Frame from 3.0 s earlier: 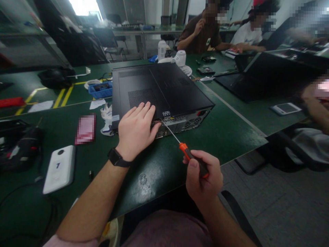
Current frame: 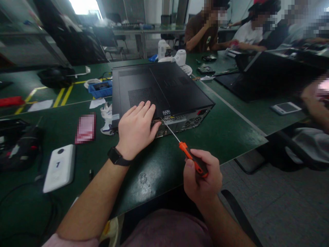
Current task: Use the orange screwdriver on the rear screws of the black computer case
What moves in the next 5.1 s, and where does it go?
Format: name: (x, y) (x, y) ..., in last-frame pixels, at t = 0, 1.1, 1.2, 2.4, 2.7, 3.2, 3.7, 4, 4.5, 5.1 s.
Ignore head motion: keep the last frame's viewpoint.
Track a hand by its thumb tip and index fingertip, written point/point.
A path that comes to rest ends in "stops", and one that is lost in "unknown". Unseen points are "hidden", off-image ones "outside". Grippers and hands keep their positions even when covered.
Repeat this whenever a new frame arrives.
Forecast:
right hand: (188, 160)/(190, 152) (191, 159)/(193, 150) (188, 162)/(192, 150) (187, 161)/(189, 153) (187, 159)/(189, 152) (189, 153)/(187, 148) (187, 153)/(185, 148) (185, 160)/(183, 153) (185, 162)/(184, 155) (186, 161)/(186, 152)

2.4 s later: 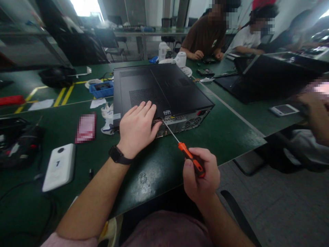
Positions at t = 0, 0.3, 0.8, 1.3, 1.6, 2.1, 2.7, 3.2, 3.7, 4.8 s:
right hand: (187, 160)/(189, 152) (187, 159)/(189, 151) (189, 153)/(187, 147) (187, 152)/(185, 147) (185, 159)/(183, 153) (185, 161)/(184, 154) (186, 160)/(186, 152) (186, 159)/(186, 151) (186, 159)/(187, 152) (189, 159)/(188, 152)

